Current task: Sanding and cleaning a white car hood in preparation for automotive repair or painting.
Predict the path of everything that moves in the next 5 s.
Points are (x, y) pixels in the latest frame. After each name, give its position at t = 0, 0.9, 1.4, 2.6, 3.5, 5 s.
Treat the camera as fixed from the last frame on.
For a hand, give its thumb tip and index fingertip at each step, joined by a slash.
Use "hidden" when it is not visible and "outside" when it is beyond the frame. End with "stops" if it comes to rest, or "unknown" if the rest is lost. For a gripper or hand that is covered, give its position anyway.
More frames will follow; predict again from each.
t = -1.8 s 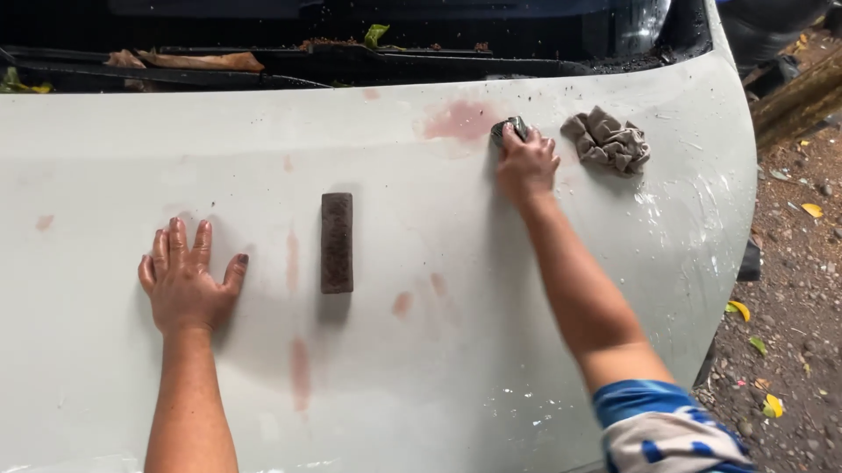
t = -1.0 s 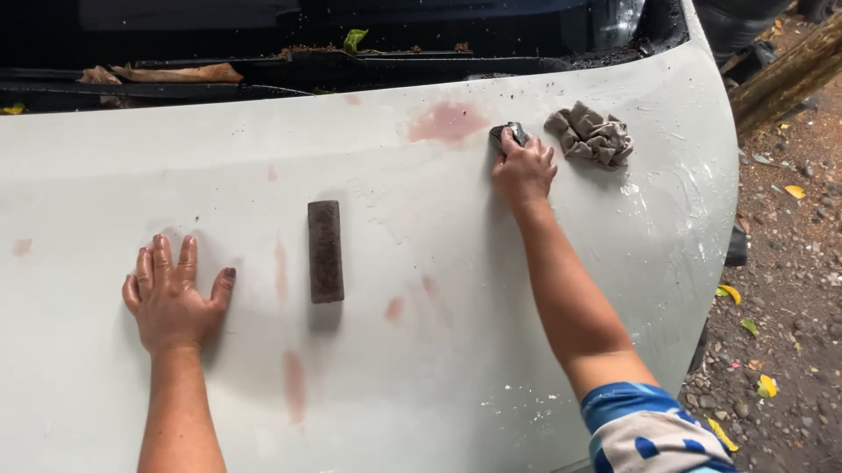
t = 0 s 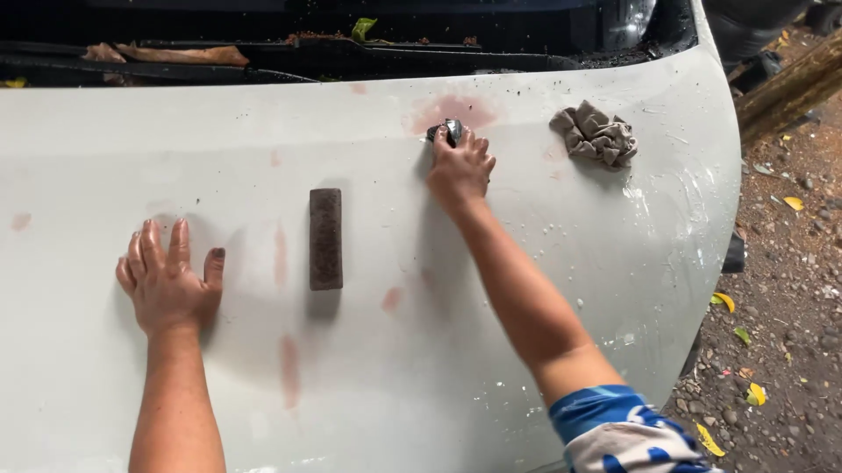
black sanding block with sandpaper: (446, 133) (405, 148) (432, 165) (392, 109) (488, 82) (439, 184)
crumpled gray rag: (595, 135) (595, 135) (595, 135) (595, 135) (595, 135) (327, 75)
left hand: (217, 253)/(182, 223) (215, 249)/(177, 222) (220, 250)/(178, 224) (223, 258)/(180, 228) (220, 256)/(178, 225) (204, 263)/(166, 234)
right hand: (451, 160)/(446, 130) (417, 175)/(409, 150) (440, 184)/(427, 161) (407, 133)/(396, 114) (483, 81)/(484, 82) (323, 131)/(308, 102)

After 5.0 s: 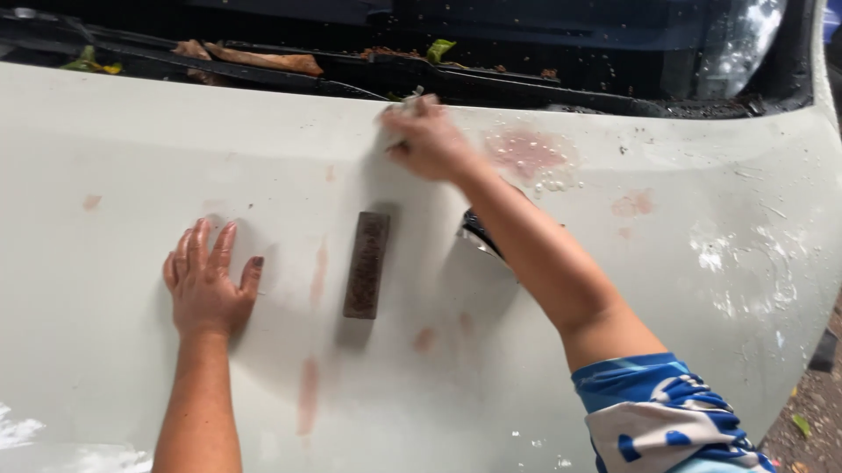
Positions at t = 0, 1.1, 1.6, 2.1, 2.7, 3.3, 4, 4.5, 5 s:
crumpled gray rag: (412, 105) (561, 121) (790, 397) (525, 370) (61, 322) outside outside outside (30, 248)
left hand: (258, 260)/(231, 226) (259, 252)/(231, 221) (228, 259)/(183, 238) outside (15, 393)/outside outside outside outside (15, 302)/(32, 286)
right hand: (393, 151)/(385, 121) (567, 160)/(564, 141) (796, 415)/(805, 408) outside (134, 303)/(149, 294) outside outside outside (52, 222)/(35, 252)

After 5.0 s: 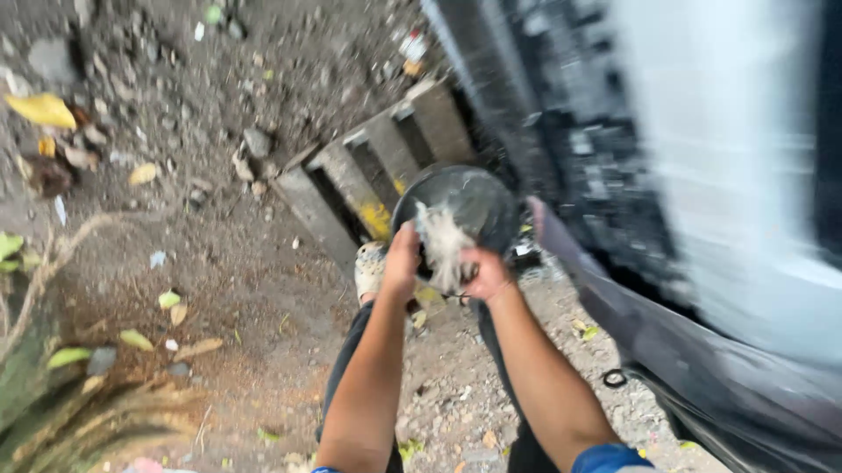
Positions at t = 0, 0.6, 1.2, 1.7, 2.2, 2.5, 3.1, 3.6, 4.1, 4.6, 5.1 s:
crumpled gray rag: (443, 244) outside outside outside outside outside outside stops
left hand: (408, 228)/(420, 230) (496, 411)/(517, 430) outside outside outside outside outside (571, 382)/(588, 343) stops
right hand: (463, 253)/(443, 238) outside/(533, 472) outside outside outside outside outside outside outside outside outside

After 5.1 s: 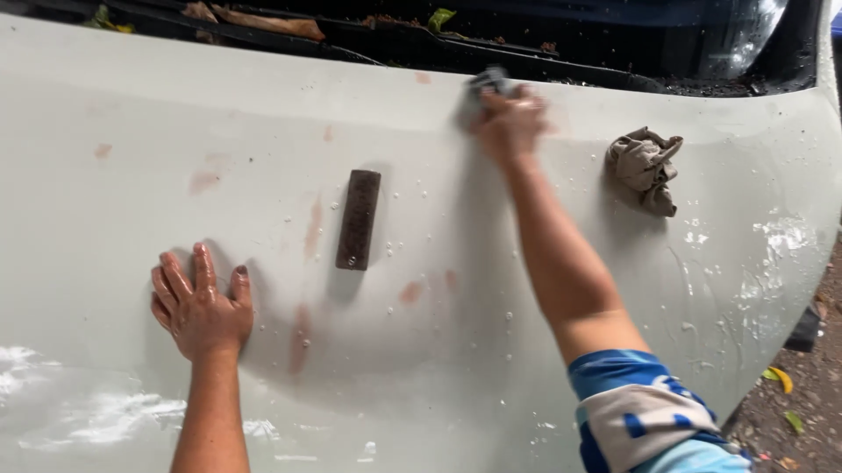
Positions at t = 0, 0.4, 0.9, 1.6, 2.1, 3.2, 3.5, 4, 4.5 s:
black sanding block with sandpaper: (488, 89) (466, 96) (493, 84) (461, 101) (561, 89) (548, 93) (567, 110) (479, 94) (509, 81)
right hand: (487, 113)/(487, 96) (480, 113)/(479, 101) (497, 108)/(488, 93) (467, 126)/(466, 104) (550, 103)/(555, 90) (539, 133)/(529, 130) (572, 123)/(573, 120) (496, 105)/(488, 96) (512, 103)/(513, 80)

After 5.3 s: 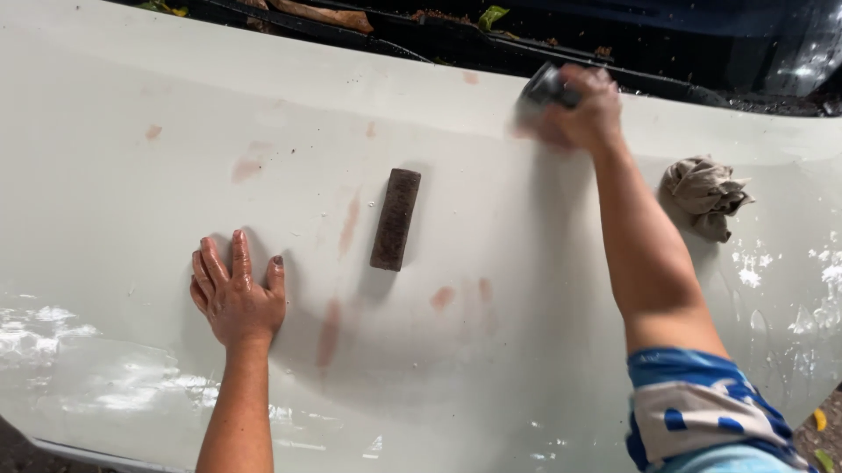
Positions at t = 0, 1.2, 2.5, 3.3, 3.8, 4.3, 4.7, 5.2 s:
black sanding block with sandpaper: (547, 89) (497, 239) (432, 111) (480, 132) (496, 139) (495, 96) (509, 106) (508, 125)
left hand: (277, 266)/(240, 237) (403, 307)/(381, 276) (438, 128)/(440, 99) (466, 148)/(490, 128) (477, 151)/(508, 143) (495, 109)/(505, 94) (499, 122)/(516, 101) (490, 135)/(518, 128)
right hand: (540, 121)/(551, 80) (639, 275)/(661, 255) (723, 307)/(764, 303) (744, 313)/(787, 306) (593, 290)/(597, 250) stops

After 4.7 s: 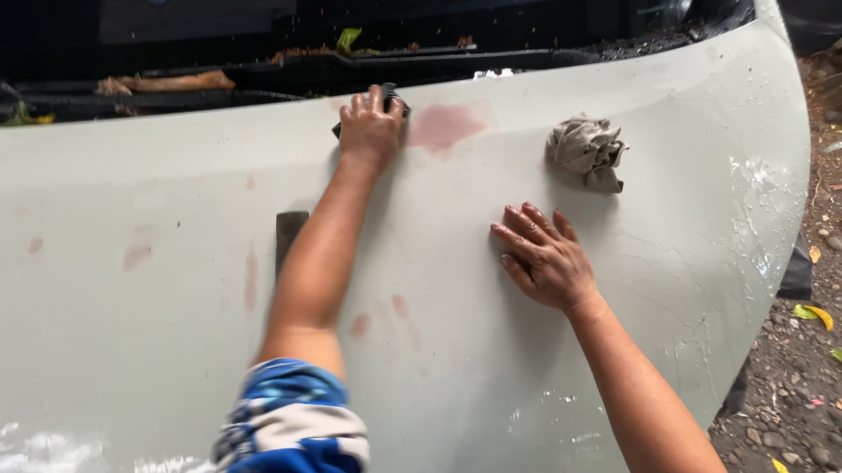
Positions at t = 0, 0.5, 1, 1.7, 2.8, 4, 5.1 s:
black sanding block with sandpaper: (385, 105) (390, 123) (384, 104) (386, 108) (382, 101) (412, 129) (415, 130)
left hand: (383, 122)/(393, 98) (378, 137)/(404, 123) (367, 126)/(394, 97) (388, 129)/(389, 105) (372, 120)/(392, 105) (399, 147)/(422, 141) (401, 147)/(423, 136)

